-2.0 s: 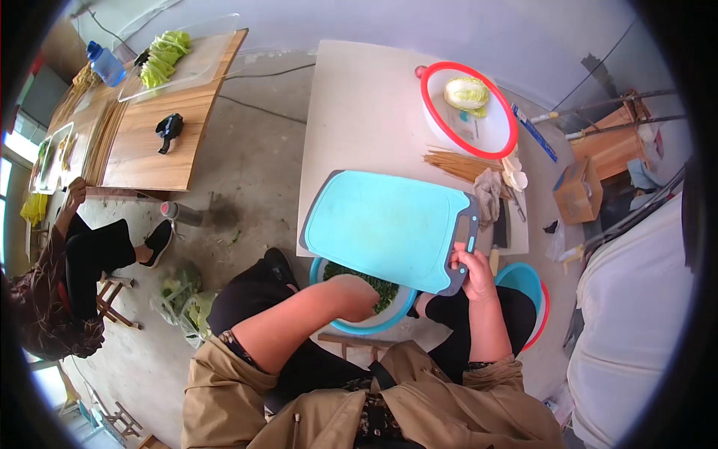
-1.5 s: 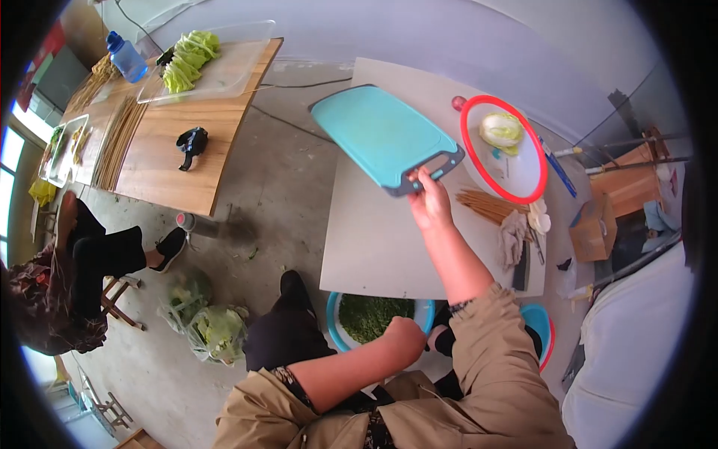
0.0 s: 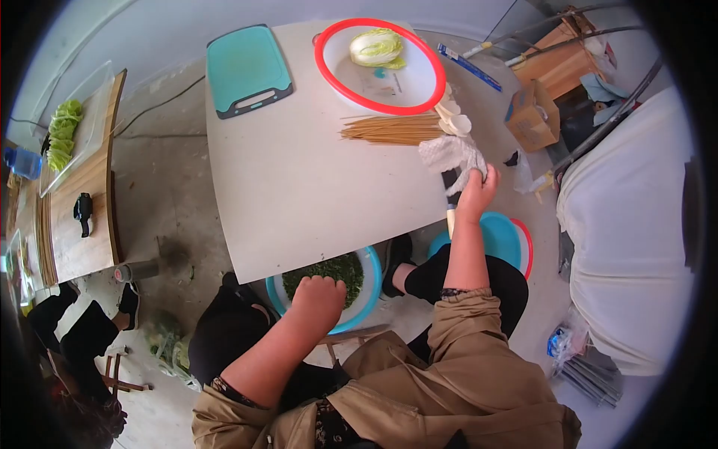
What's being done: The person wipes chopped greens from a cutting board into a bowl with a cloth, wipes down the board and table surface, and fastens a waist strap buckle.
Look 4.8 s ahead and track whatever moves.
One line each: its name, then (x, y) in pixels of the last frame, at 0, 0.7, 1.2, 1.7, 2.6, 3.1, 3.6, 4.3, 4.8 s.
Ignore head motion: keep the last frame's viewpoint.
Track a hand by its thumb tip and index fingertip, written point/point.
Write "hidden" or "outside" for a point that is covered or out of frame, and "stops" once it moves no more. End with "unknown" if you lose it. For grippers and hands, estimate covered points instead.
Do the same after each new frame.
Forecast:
beige wiping cloth: (453, 157) (399, 156) (352, 172) (414, 171) (395, 188) (382, 215) (272, 264) (310, 128) (278, 155)
left hand: (334, 303)/(332, 294) (336, 305)/(340, 277) (337, 309)/(340, 282) (334, 319)/(337, 293) (325, 330)/(325, 316) (319, 328)/(320, 323) (320, 341)/(318, 339) (332, 323)/(328, 320) (321, 298)/(318, 293)
right hand: (474, 170)/(478, 160) (389, 164)/(398, 147) (350, 184)/(337, 174) (413, 182)/(407, 168) (395, 200)/(389, 186) (389, 224)/(378, 214) (285, 268)/(273, 269) (320, 139)/(310, 128) (290, 155)/(275, 150)

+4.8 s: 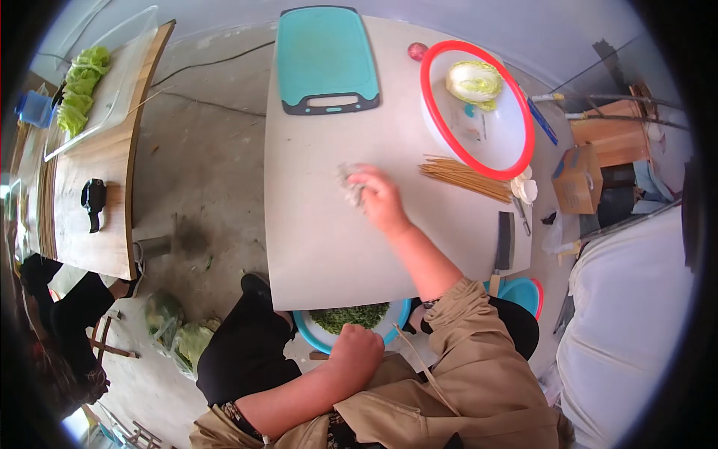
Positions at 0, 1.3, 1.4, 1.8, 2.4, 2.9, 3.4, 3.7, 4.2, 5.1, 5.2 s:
beige wiping cloth: (353, 185) (314, 175) (309, 219) (350, 246) (329, 313) (320, 197) (372, 256) (347, 322) (392, 318) (408, 275) (390, 253)
cleaver with wooden handle: (504, 248) (504, 248) (504, 248) (504, 248) (504, 248) (504, 248) (504, 248) (504, 248) (504, 248) (398, 240) (371, 223)
left hand: (369, 354)/(367, 349) (371, 359)/(370, 348) (371, 361)/(370, 352) (370, 376)/(368, 367) (367, 377)/(367, 366) (371, 366)/(371, 355) (381, 364)/(382, 354) (383, 372)/(384, 366) (342, 355)/(340, 354) (352, 357)/(355, 352) (351, 357)/(353, 353)
right hand: (367, 189)/(352, 179) (324, 179)/(305, 175) (317, 227)/(299, 228) (359, 247)/(341, 246) (342, 314)/(335, 320) (322, 209)/(310, 198) (370, 277)/(365, 263) (349, 331)/(346, 325) (402, 320)/(398, 316) (409, 292)/(407, 280) (394, 272)/(389, 259)

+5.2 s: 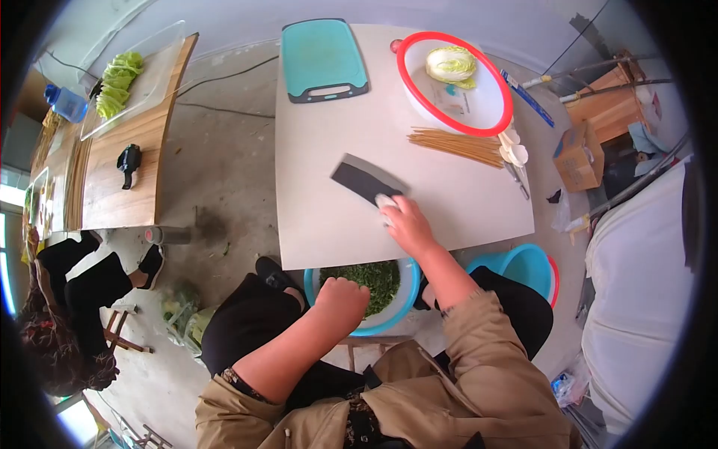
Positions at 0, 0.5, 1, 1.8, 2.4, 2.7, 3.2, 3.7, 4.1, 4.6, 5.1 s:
beige wiping cloth: (386, 205) (439, 159) (374, 257) (341, 276) (382, 289) (457, 275) (426, 218) (384, 166) (377, 158) stops
cleaver with wooden handle: (368, 184) (357, 140) stops
left hand: (353, 304)/(356, 299) (365, 300)/(367, 280) (381, 305)/(386, 285) (373, 316)/(373, 313) (350, 356)/(349, 352) (375, 401)/(374, 389) (359, 319)/(356, 310) (382, 320)/(387, 309) (418, 352)/(419, 348) (355, 370)/(353, 375) outside
right hand: (392, 225)/(386, 211) (439, 167)/(437, 153) (399, 248)/(390, 240) (368, 281)/(362, 278) (406, 312)/(385, 296) (477, 296)/(470, 278) (455, 220)/(447, 206) (450, 171)/(440, 168) (404, 257)/(397, 253) (418, 306)/(418, 317) (542, 325)/(534, 318)

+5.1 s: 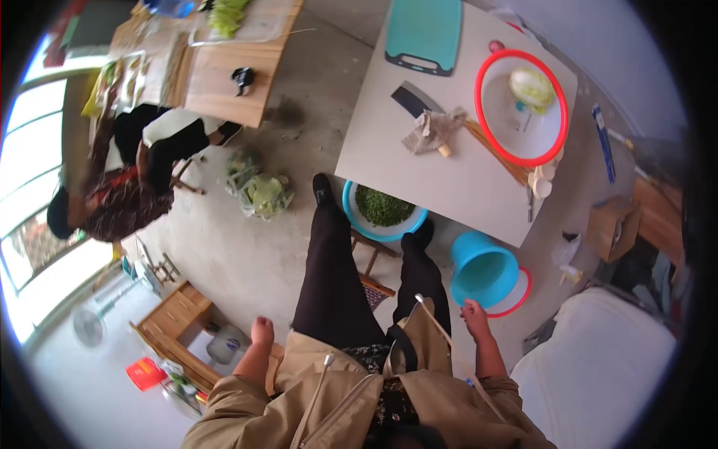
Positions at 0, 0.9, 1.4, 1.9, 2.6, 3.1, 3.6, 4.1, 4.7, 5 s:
left hand: (268, 320)/(267, 321) (281, 360)/(282, 359) (273, 444)/(278, 437) (259, 444)/(254, 433) (209, 393)/(213, 385) (161, 366)/(165, 360) (152, 364)/(156, 358) (151, 370)/(154, 366) (146, 365)/(148, 359) (148, 368)/(149, 361)
right hand: (463, 308)/(465, 300) (437, 342)/(440, 335) (279, 432)/(281, 422) (259, 432)/(261, 429) (206, 381)/(216, 373) (161, 344)/(169, 336) (158, 342)/(165, 336) (154, 353)/(160, 349) (139, 367)/(145, 364) (141, 368)/(148, 365)

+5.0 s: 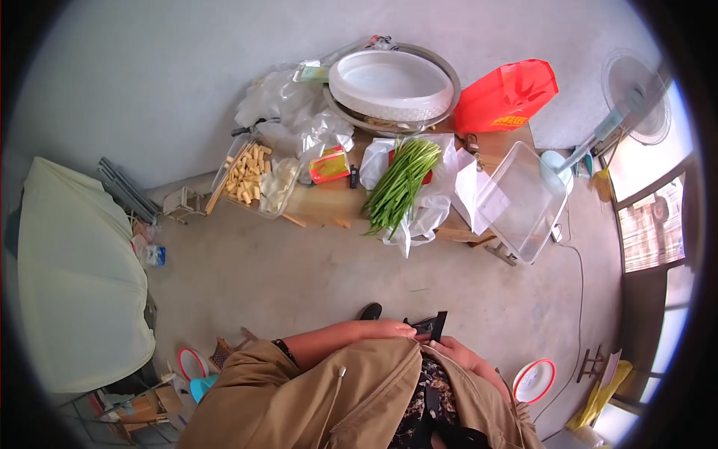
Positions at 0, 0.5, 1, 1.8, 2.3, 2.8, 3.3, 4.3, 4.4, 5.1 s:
left hand: (415, 333)/(412, 344) (389, 333)/(386, 342) (372, 342)/(370, 346) (363, 346)/(365, 345) (328, 337)/(335, 332) (331, 336)/(334, 335) (310, 331)/(313, 329) (351, 351)/(360, 347) (352, 351)/(361, 348) (369, 349)/(365, 344)
right hand: (429, 342)/(415, 339) (405, 344)/(394, 339) (389, 353)/(379, 348) (386, 366)/(394, 357) (391, 402)/(398, 392) (394, 396)/(398, 391) (390, 381)/(393, 371) (379, 364)/(375, 354) stops

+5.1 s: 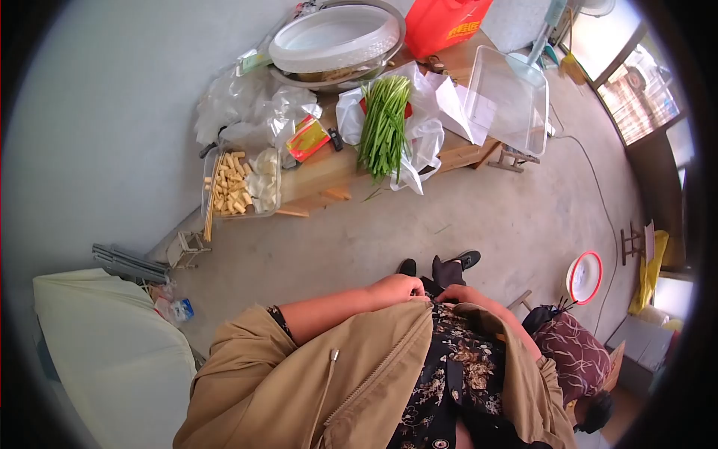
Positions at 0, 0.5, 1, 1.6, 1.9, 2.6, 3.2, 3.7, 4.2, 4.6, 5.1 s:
left hand: (426, 302)/(419, 298) (429, 301)/(424, 296) (432, 294)/(434, 284) (435, 296)/(439, 277) (439, 298)/(443, 281) (443, 293)/(445, 284) (438, 282)/(439, 275) (444, 289)/(444, 277) (450, 288)/(451, 282) (450, 284)/(451, 278) (456, 290)/(462, 278)
right hand: (442, 311)/(434, 303) (441, 303)/(438, 301) (443, 293)/(442, 289) (447, 303)/(449, 288) (446, 301)/(447, 290) (448, 298)/(448, 292) (460, 288)/(461, 281) (452, 290)/(455, 280) (450, 297)/(457, 285) (484, 319)/(479, 308) (489, 296)/(492, 305)

